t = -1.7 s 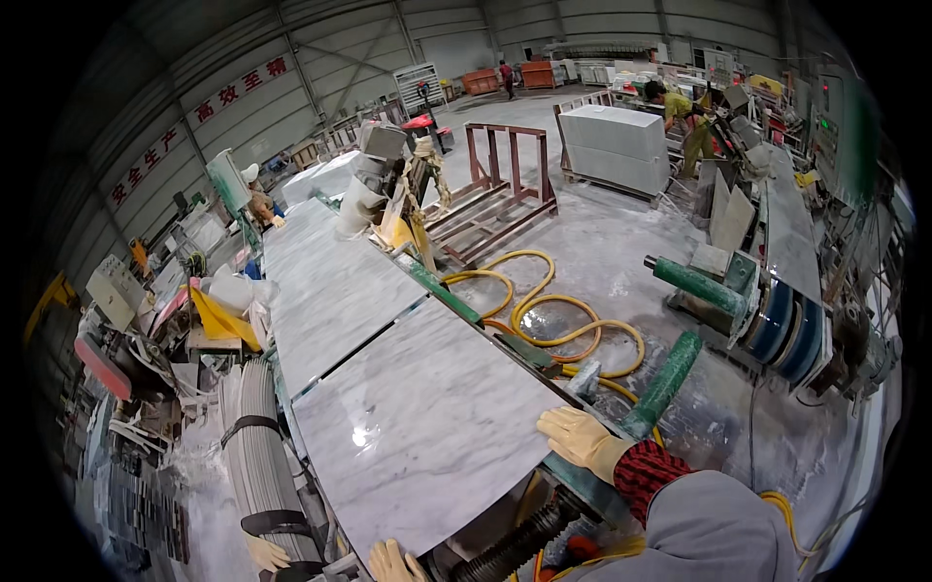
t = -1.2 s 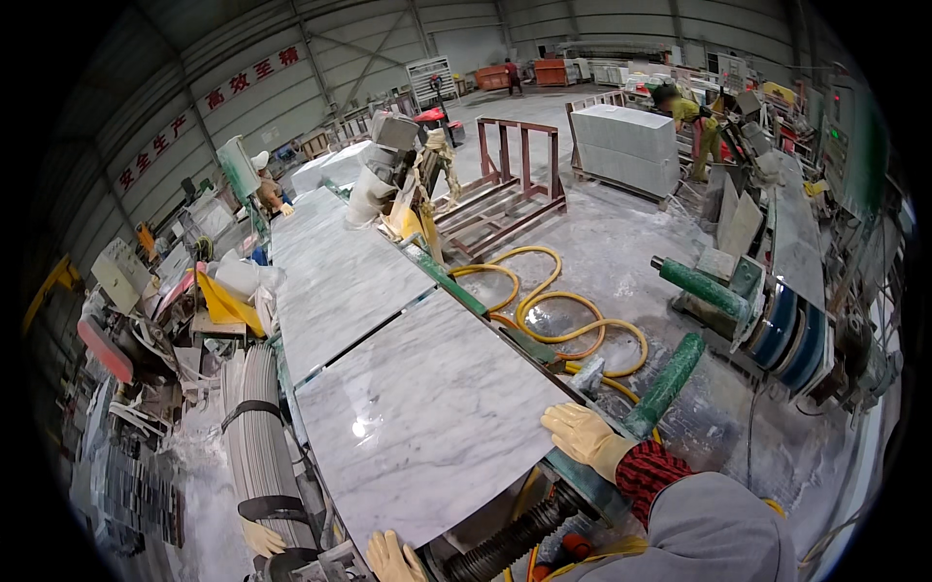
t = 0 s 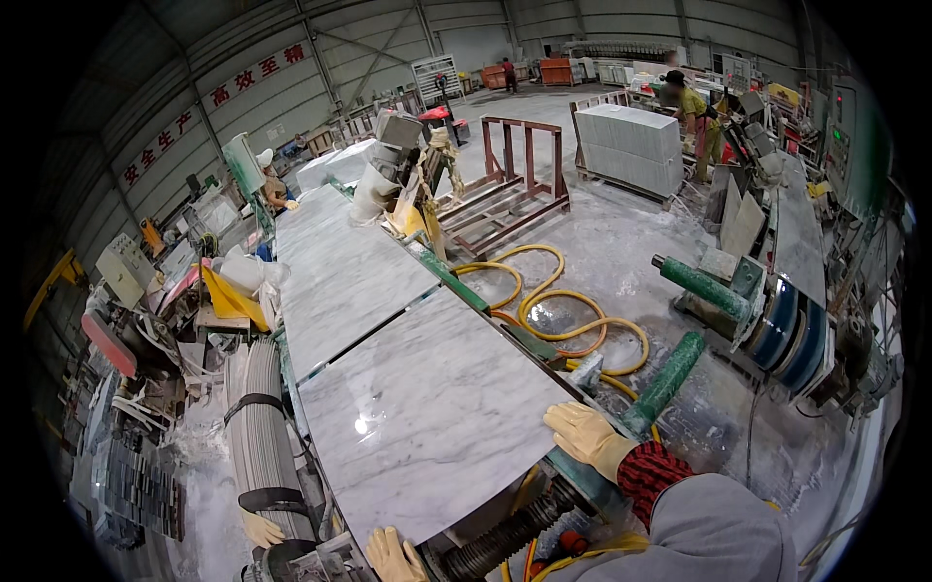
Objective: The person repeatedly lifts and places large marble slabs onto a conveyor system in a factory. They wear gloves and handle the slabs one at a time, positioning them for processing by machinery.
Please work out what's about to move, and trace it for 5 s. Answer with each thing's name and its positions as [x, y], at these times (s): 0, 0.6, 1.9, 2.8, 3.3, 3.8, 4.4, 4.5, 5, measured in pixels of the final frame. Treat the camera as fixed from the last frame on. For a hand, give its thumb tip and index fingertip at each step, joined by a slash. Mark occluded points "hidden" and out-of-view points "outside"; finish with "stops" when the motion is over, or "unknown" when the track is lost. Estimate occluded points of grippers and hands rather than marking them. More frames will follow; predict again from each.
white grey-veined marble slab: [451, 450] [453, 449] [458, 451] [462, 456] [463, 457] [465, 459] [469, 461] [469, 463] [449, 477]
left hand: [407, 543]/[389, 527] [408, 545]/[391, 532] [410, 553]/[393, 538] [413, 557]/[397, 542] [415, 558]/[398, 543] [417, 560]/[398, 546] [419, 563]/[400, 549] [420, 564]/[401, 550] [429, 559]/[415, 551]
right hand: [557, 435]/[549, 419] [560, 436]/[553, 422] [562, 443]/[556, 429] [567, 445]/[559, 430] [569, 448]/[560, 431] [571, 448]/[564, 433] [573, 451]/[566, 436] [574, 452]/[566, 436] [587, 445]/[576, 431]

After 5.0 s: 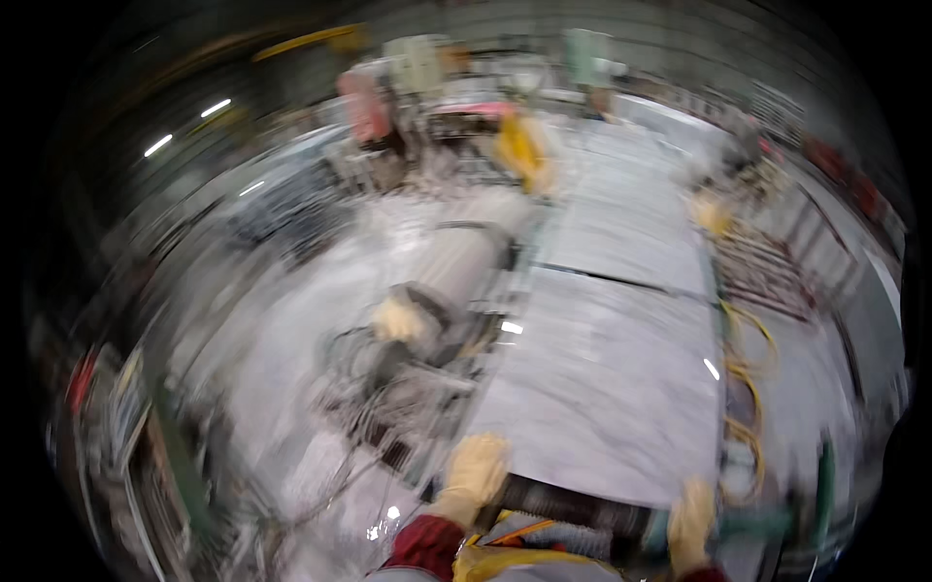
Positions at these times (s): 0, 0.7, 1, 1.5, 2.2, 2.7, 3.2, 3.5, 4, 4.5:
white grey-veined marble slab: [597, 425] [560, 434] [559, 435] [602, 447] [597, 442] [601, 450] [595, 450] [596, 451] [603, 452] [609, 457]
left hand: [508, 462]/[508, 446] [524, 466]/[518, 448] [520, 469]/[516, 450] [515, 474]/[514, 451] [499, 474]/[501, 454] [494, 477]/[497, 455] [489, 479]/[492, 456] stops

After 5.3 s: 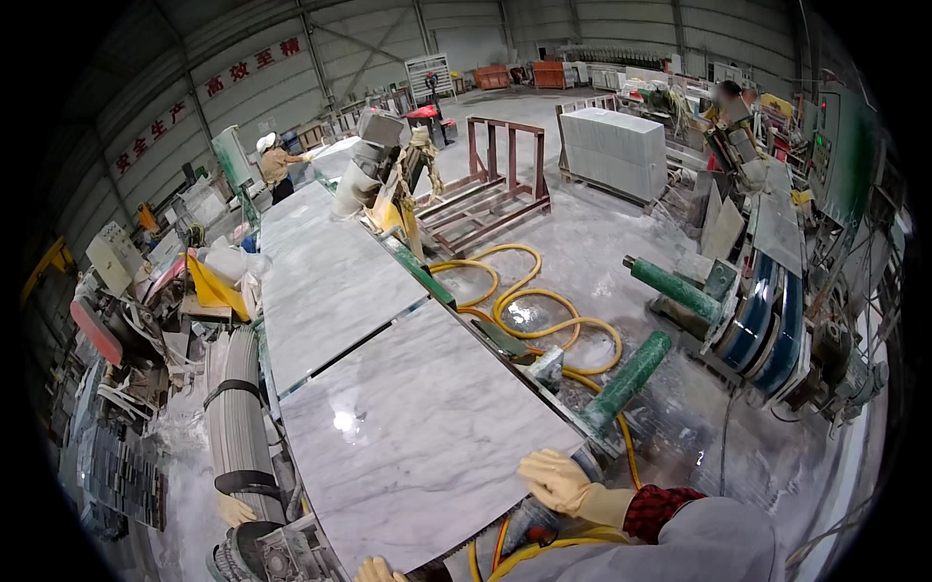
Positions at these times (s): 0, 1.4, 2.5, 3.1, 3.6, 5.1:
white grey-veined marble slab: [443, 474] [461, 519] [534, 486] [716, 358] [754, 390] [776, 293]
left hand: [397, 573]/[379, 558] outside [396, 520]/[374, 503] [623, 389]/[609, 405] [688, 388]/[676, 404] [708, 350]/[704, 361]
right hand: [532, 482]/[528, 475] [509, 547]/[503, 556] [527, 547]/[522, 548] [740, 374]/[730, 373] [765, 399]/[758, 407] [775, 386]/[764, 398]

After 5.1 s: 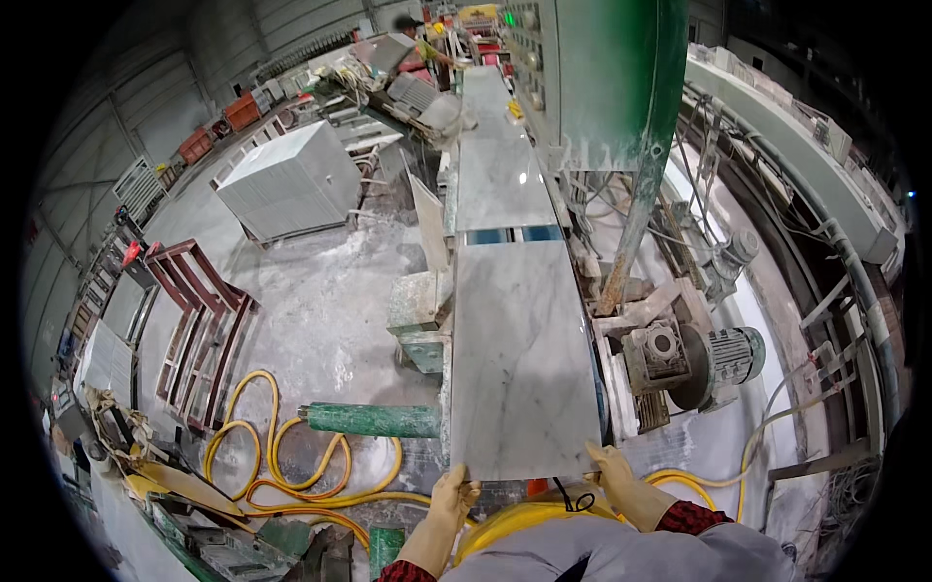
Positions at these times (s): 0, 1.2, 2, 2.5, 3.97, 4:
white grey-veined marble slab: [523, 356] [521, 317] [509, 302] [499, 327] stops
left hand: [464, 469]/[470, 476] [480, 437]/[496, 452] [488, 431]/[504, 444] [457, 457]/[477, 467] outside outside
right hand: [594, 448]/[585, 459] [583, 428]/[564, 451] [586, 417]/[572, 436] [538, 430]/[539, 461] outside outside

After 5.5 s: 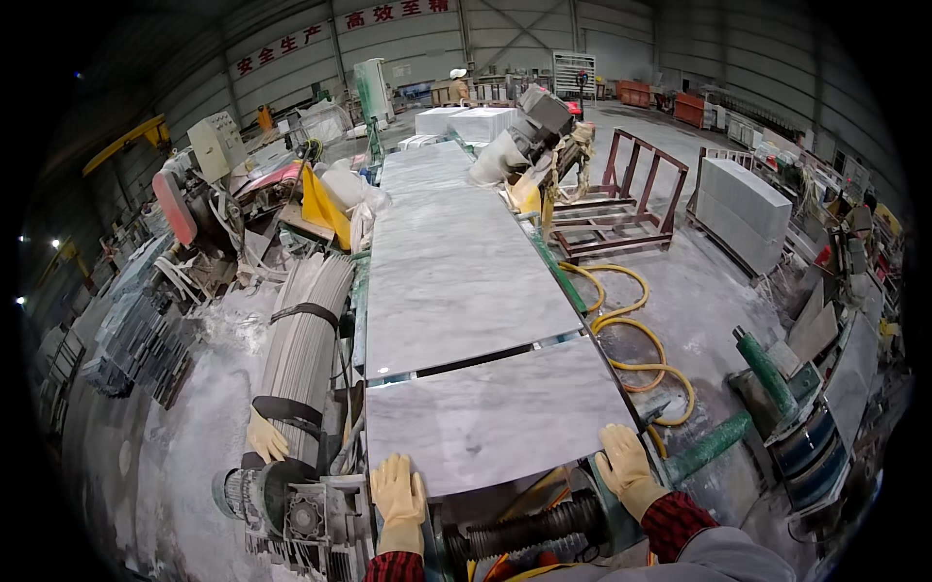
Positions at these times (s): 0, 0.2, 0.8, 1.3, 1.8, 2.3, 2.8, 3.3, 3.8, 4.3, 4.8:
left hand: [416, 476]/[405, 459] [416, 476]/[406, 458] [414, 484]/[404, 464] [415, 485]/[404, 466] [412, 487]/[402, 469] [413, 490]/[403, 472] [406, 495]/[395, 477] [408, 495]/[396, 475] [403, 498]/[393, 479] [410, 501]/[401, 485] [417, 501]/[406, 484]

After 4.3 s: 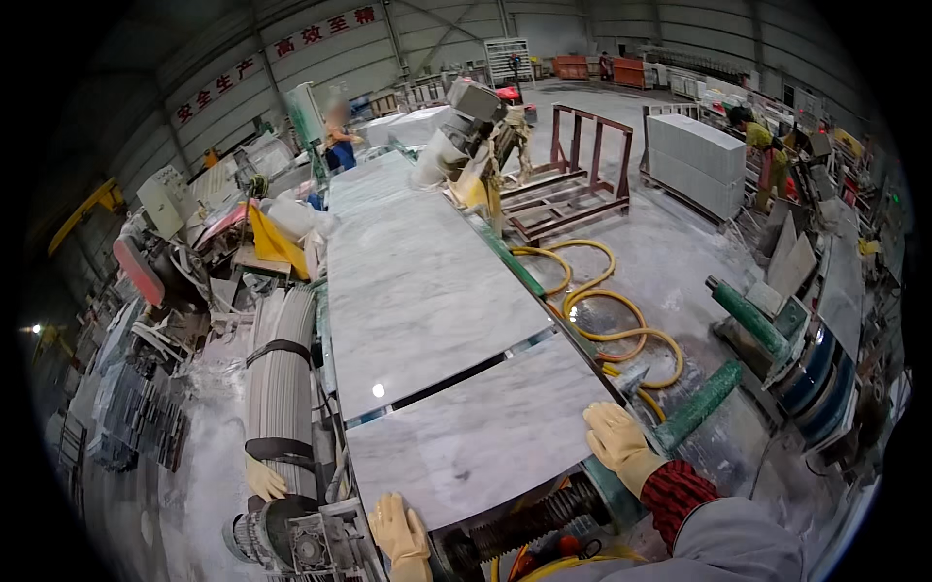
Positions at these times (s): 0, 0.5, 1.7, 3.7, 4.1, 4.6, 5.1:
left hand: [407, 513]/[394, 500] [413, 513]/[399, 498] [415, 518]/[401, 503] [419, 528]/[404, 513] [421, 530]/[406, 514] stops
right hand: [590, 434]/[587, 415] [594, 433]/[590, 414] [598, 436]/[594, 420] [603, 446]/[599, 426] [606, 447]/[601, 428] stops

